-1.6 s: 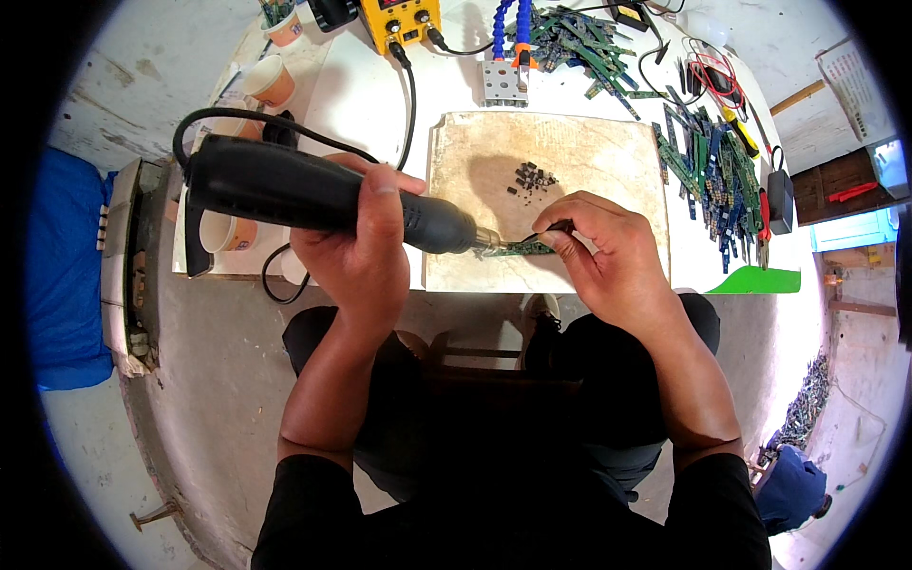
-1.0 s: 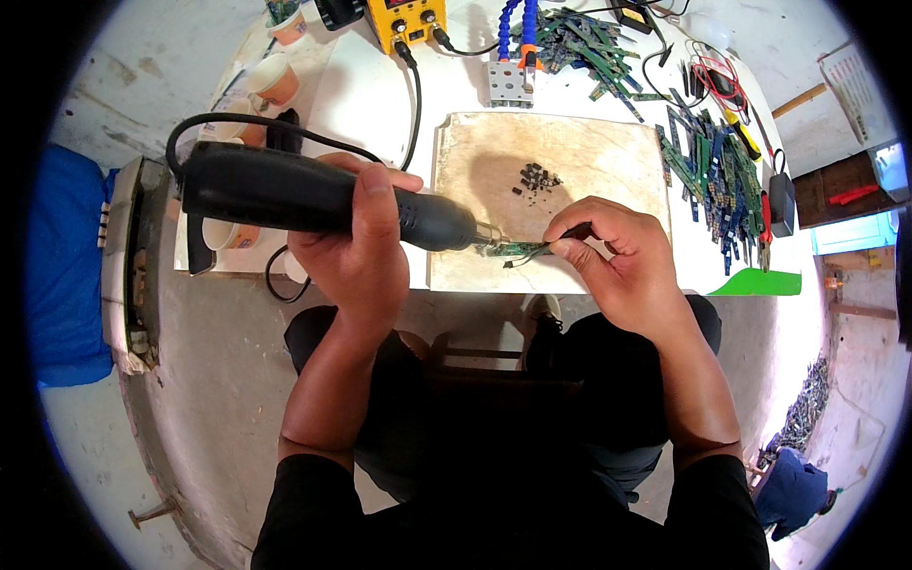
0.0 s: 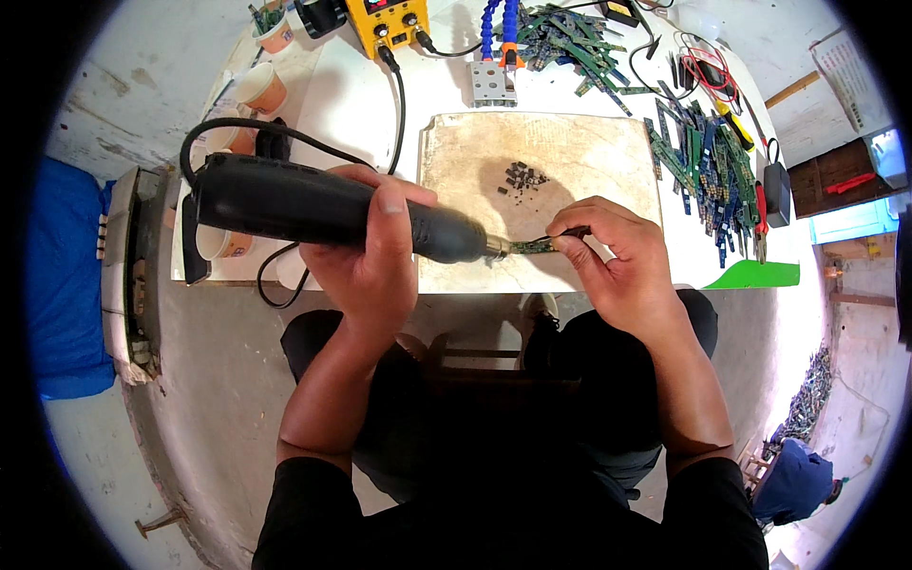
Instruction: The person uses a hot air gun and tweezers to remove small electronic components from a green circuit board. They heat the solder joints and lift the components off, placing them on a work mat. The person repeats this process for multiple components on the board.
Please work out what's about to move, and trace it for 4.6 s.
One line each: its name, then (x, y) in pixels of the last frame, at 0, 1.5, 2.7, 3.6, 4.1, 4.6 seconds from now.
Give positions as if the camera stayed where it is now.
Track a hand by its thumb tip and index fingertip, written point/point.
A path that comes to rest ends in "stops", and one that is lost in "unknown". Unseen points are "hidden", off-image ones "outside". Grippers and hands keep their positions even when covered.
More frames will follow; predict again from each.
left hand: (387, 183)/(390, 186) (368, 183)/(370, 180) (369, 184)/(375, 180) (375, 186)/(376, 175) stops

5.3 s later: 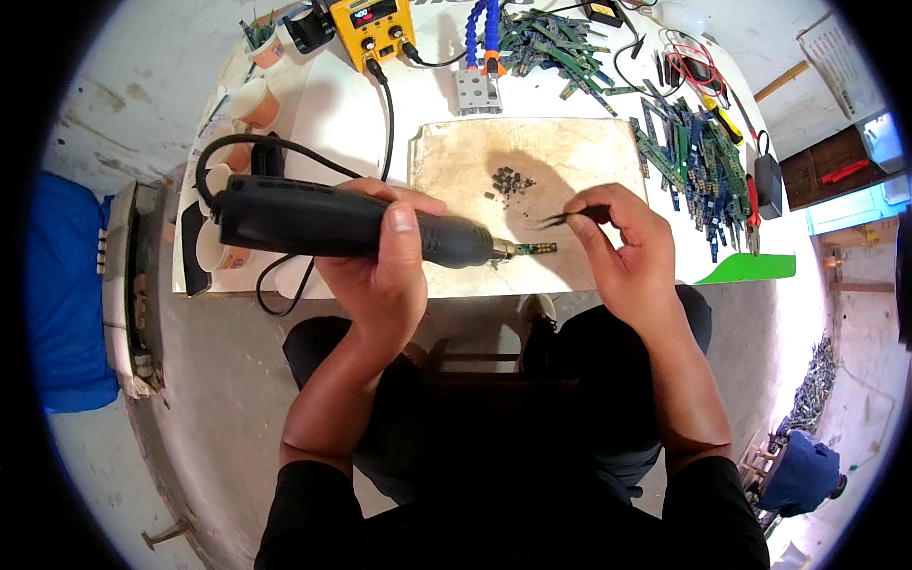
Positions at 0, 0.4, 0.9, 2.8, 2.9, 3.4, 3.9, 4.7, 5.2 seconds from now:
black tweezers: (579, 215) (575, 242) (574, 241) (573, 238) stops
left hand: (400, 205)/(389, 191) (398, 205)/(388, 193) (396, 207)/(378, 192) (384, 203)/(381, 186) stops
right hand: (579, 222)/(577, 211) (572, 247)/(573, 238) (572, 246)/(570, 236) (580, 242)/(578, 235) (578, 242)/(576, 235) (573, 244)/(573, 237) stops

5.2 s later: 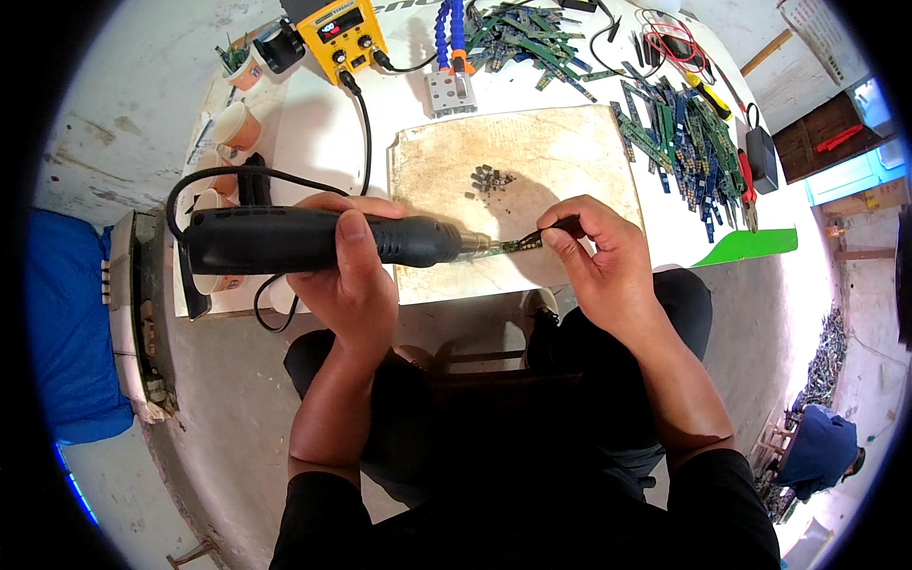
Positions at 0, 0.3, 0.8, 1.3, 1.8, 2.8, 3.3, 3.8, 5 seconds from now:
black tweezers: (549, 229) (547, 229) (548, 230) (546, 230) (545, 230) (547, 230) (546, 228) (544, 184) (555, 226)
right hand: (553, 237)/(551, 227) (552, 236)/(550, 226) (553, 235)/(551, 228) (552, 235)/(550, 227) (553, 235)/(550, 229) (552, 235)/(551, 227) (554, 234)/(551, 226) (549, 192)/(549, 183) (560, 229)/(561, 223)

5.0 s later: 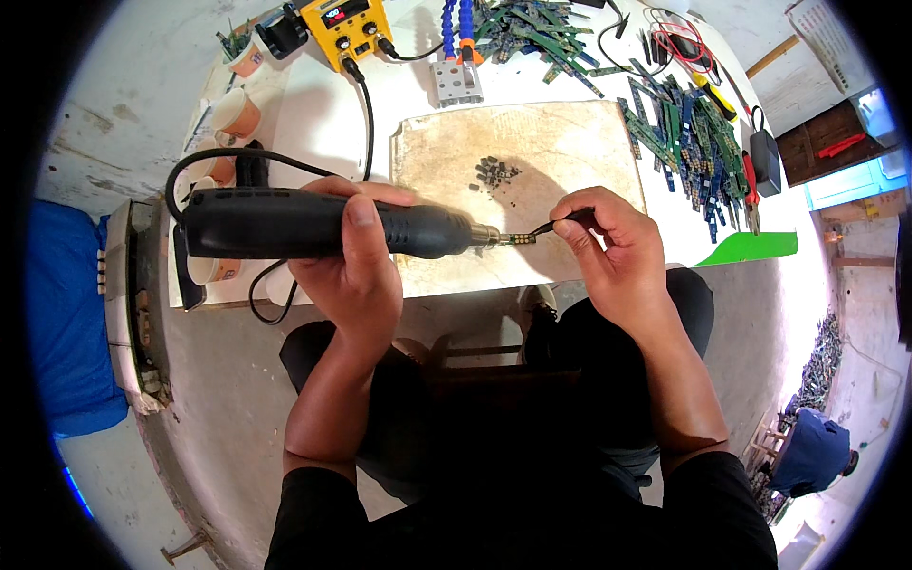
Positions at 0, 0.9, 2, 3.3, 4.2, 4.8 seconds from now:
black hot air gun: (333, 227) (333, 224) (332, 222) (337, 222) (354, 226) (352, 224)
black tweezers: (561, 221) (558, 223) (551, 225) (571, 202) (569, 222) (565, 223)
left hand: (355, 198)/(358, 184) (355, 194)/(361, 184) (346, 188)/(355, 187) (362, 192)/(357, 180) (386, 197)/(371, 183) (386, 197)/(370, 181)
right hand: (566, 225)/(568, 218) (562, 227)/(563, 221) (554, 229)/(552, 218) (575, 201)/(573, 194) (574, 226)/(573, 216) (570, 225)/(569, 217)

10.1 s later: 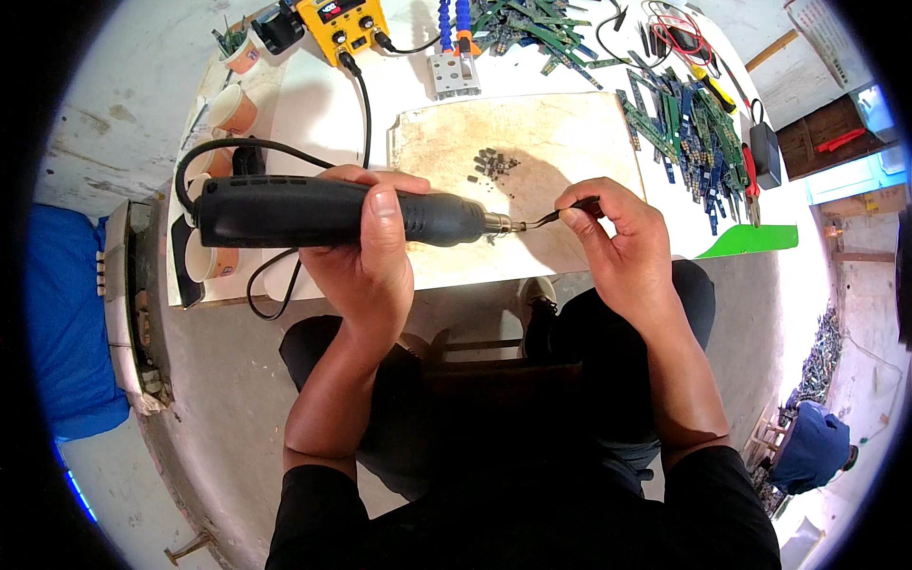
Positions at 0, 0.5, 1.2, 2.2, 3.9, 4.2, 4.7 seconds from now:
black hot air gun: (348, 215) (303, 218) (237, 230) (246, 224) (253, 217) stops
black tweezers: (566, 211) (553, 157) (475, 218) stops
left hand: (384, 190)/(371, 176) (307, 185)/(319, 174) (239, 196)/(250, 188) (266, 185)/(274, 185) (277, 181)/(283, 180) stops
right hand: (572, 213)/(570, 206) (556, 163)/(556, 154) (480, 224)/(478, 215) stops

